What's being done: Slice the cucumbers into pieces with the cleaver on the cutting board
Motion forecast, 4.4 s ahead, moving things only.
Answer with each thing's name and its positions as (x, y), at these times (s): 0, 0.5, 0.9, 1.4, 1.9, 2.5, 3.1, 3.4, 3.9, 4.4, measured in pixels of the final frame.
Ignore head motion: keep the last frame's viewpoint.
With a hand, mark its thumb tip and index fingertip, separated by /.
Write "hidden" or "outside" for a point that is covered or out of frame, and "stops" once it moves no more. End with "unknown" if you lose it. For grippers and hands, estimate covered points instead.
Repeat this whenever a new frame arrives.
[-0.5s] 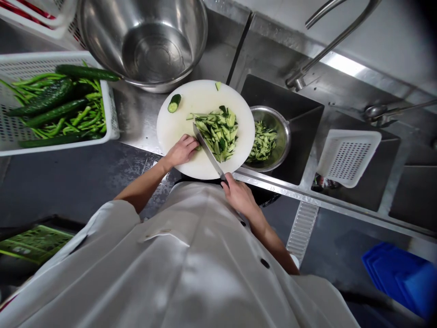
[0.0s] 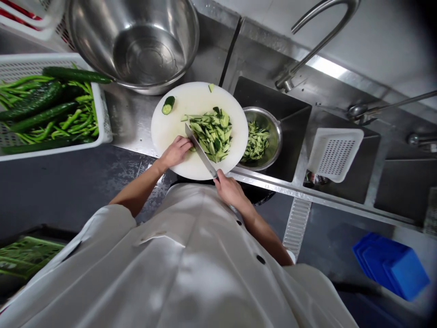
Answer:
steel cleaver: (203, 156) (203, 157) (204, 158) (212, 159) (208, 157) (201, 160) (201, 159) (196, 157) (201, 160) (199, 159)
short cucumber chunk: (168, 105) (168, 105) (168, 105) (168, 105) (178, 133) (184, 147) stops
left hand: (187, 150)/(194, 149) (187, 148)/(192, 149) (188, 147)/(190, 149) (177, 127)/(178, 126) (185, 140)/(186, 134) (183, 152)/(189, 150) (183, 151)/(188, 149) stops
right hand: (217, 183)/(218, 178) (217, 183)/(218, 177) (217, 183)/(218, 177) (225, 186)/(224, 179) (217, 181)/(218, 175) (214, 185)/(216, 180) (211, 182)/(212, 176) (209, 183)/(211, 177) (212, 185)/(214, 179) (215, 187)/(216, 180)

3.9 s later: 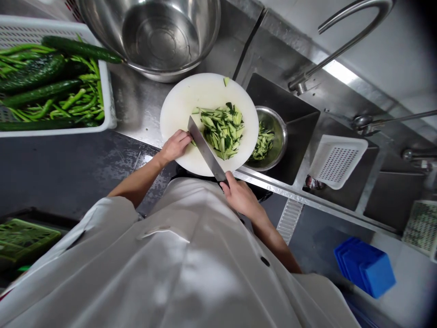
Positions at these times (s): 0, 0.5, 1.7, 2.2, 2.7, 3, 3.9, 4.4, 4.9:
steel cleaver: (209, 155) (208, 154) (213, 163) (239, 152) (288, 152) (249, 155) (289, 153) (311, 190) (234, 152)
pile of thin cucumber slices: (223, 130) (223, 130) (222, 128) (251, 123) (286, 138) (286, 138) hidden hidden hidden
left hand: (188, 141)/(193, 142) (190, 141)/(193, 143) (201, 108)/(202, 99) (254, 103)/(252, 105) (293, 96)/(282, 100) (236, 75)/(226, 73) (278, 168)/(294, 166) (282, 128)/(281, 123) (150, 127)/(149, 118)
right hand: (219, 181)/(220, 175) (222, 183)/(223, 176) (229, 186)/(227, 184) (252, 172)/(248, 168) (290, 174)/(286, 173) (259, 178)/(254, 176) (286, 178)/(289, 176) (301, 209)/(298, 209) (238, 179)/(234, 171)

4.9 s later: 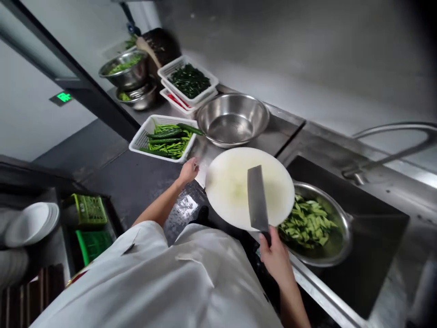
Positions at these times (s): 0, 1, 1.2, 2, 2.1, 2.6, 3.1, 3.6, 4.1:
steel cleaver: (258, 203) (244, 191) (242, 184) (271, 229) (263, 225) (251, 215) (273, 230) (271, 221) (270, 215)
long dark green cucumber: hidden (158, 133) (174, 136) (235, 175) (233, 178) (228, 180) (232, 176) stops
long dark green cucumber: hidden (161, 128) (174, 130) (243, 168) (243, 168) (243, 168) (245, 167) (249, 148) (238, 165)
left hand: (201, 165)/(203, 160) (167, 135)/(168, 123) (182, 142)/(187, 129) (240, 185)/(246, 184) (237, 188)/(244, 189) (237, 195)/(242, 195) (250, 179)/(256, 177) (254, 153)/(253, 146) (235, 154)/(232, 155)
right hand: (256, 231)/(255, 223) (235, 209)/(239, 209) (233, 203)/(237, 206) (268, 262)/(266, 261) (265, 260)/(264, 256) (255, 246)/(256, 243) (271, 268)/(270, 268) (270, 251)/(268, 247) (270, 243)/(268, 237)

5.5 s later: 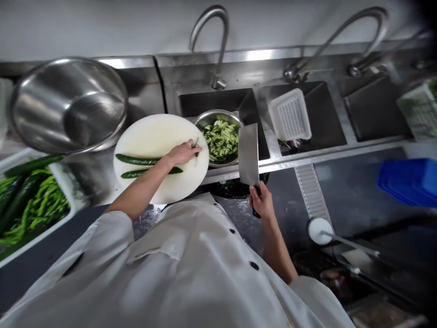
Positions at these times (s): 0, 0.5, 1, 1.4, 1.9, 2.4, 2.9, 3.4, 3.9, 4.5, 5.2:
steel cleaver: (249, 159) (292, 202) (248, 174) (205, 175) (186, 179) (179, 181) (167, 181) (169, 179) (174, 185) (164, 183) (192, 163)
long dark green cucumber: (151, 172) (151, 172) (155, 171) (152, 176) (152, 175) (146, 178) (140, 179) (142, 180) (148, 181) (146, 182) (157, 171)
small cucumber end trimmings: (197, 146) (253, 178) hidden hidden hidden hidden hidden hidden hidden hidden hidden
left hand: (191, 155)/(199, 150) (247, 181)/(256, 183) (175, 172)/(175, 166) (165, 180)/(168, 174) (164, 180)/(168, 174) (154, 180)/(159, 176) (143, 182)/(146, 178) (146, 182)/(150, 178) (155, 180)/(159, 179) (149, 183)/(153, 182) (154, 185)/(154, 183)
right hand: (249, 186)/(252, 192) (281, 218)/(281, 225) (256, 199)/(258, 204) (224, 191)/(225, 188) (210, 194)/(210, 190) (198, 194)/(200, 190) (187, 195)/(189, 189) (188, 191)/(190, 186) (197, 200)/(199, 195) (187, 199)/(190, 194) (208, 191)/(209, 188)

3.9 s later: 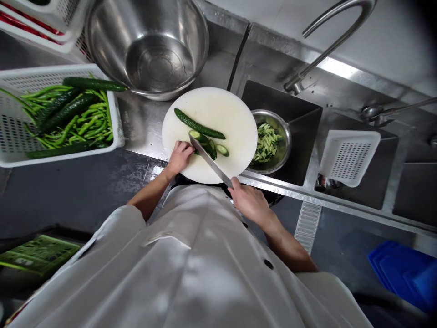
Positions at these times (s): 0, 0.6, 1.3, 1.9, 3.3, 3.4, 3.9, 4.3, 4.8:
steel cleaver: (213, 165) (205, 159) (238, 152) hidden (247, 160) (252, 175) (232, 171) (221, 162) (213, 160)
long dark green cucumber: (189, 149) (187, 149) (202, 144) (202, 144) hidden hidden hidden hidden hidden
long dark green cucumber: (199, 127) (199, 127) (199, 127) (199, 127) (200, 114) (194, 137) (194, 149) (192, 150) (189, 149)
left hand: (192, 151)/(195, 152) (185, 151)/(188, 152) (187, 154)/(188, 153) (237, 150)/(244, 149) (192, 118)/(191, 111) (188, 139)/(189, 133) (206, 156)/(208, 155) (199, 155)/(204, 155) (191, 154)/(196, 153)
right hand: (231, 190)/(232, 186) (223, 185)/(225, 181) (242, 186)/(241, 184) unknown

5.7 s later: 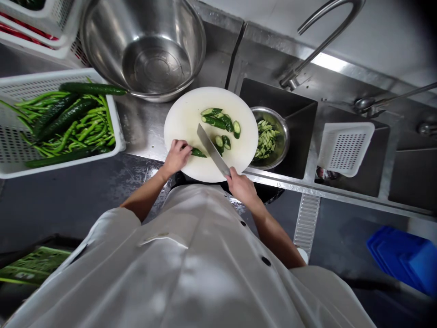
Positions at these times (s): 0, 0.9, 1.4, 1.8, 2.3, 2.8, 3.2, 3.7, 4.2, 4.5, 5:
steel cleaver: (215, 154) (200, 158) (270, 143) (251, 148) (232, 152) (226, 134) (218, 166) (222, 161) (227, 155) (244, 163) (246, 172)
long dark green cucumber: (188, 149) (190, 150) (209, 145) (209, 145) hidden hidden hidden hidden hidden hidden hidden
pile of thick cucumber chunks: (221, 120) (221, 120) (221, 120) (221, 120) (220, 131) (214, 117) stops
pair of whole cucumbers: (60, 117) (60, 117) (60, 117) (60, 117) (60, 117) (60, 117) (59, 125) (63, 125) (108, 122) (174, 126) (170, 123)
left hand: (187, 152)/(190, 150) (188, 152)/(191, 153) (213, 173)/(213, 173) (260, 175)/(256, 173) (205, 145)/(213, 119) (188, 126)/(193, 105) (77, 126)/(68, 110) (84, 127)/(70, 110) (127, 135)/(123, 115) (183, 140)/(193, 129) (176, 136)/(184, 131)
right hand: (226, 178)/(229, 172) (216, 183)/(218, 179) (267, 180)/(269, 180) unknown

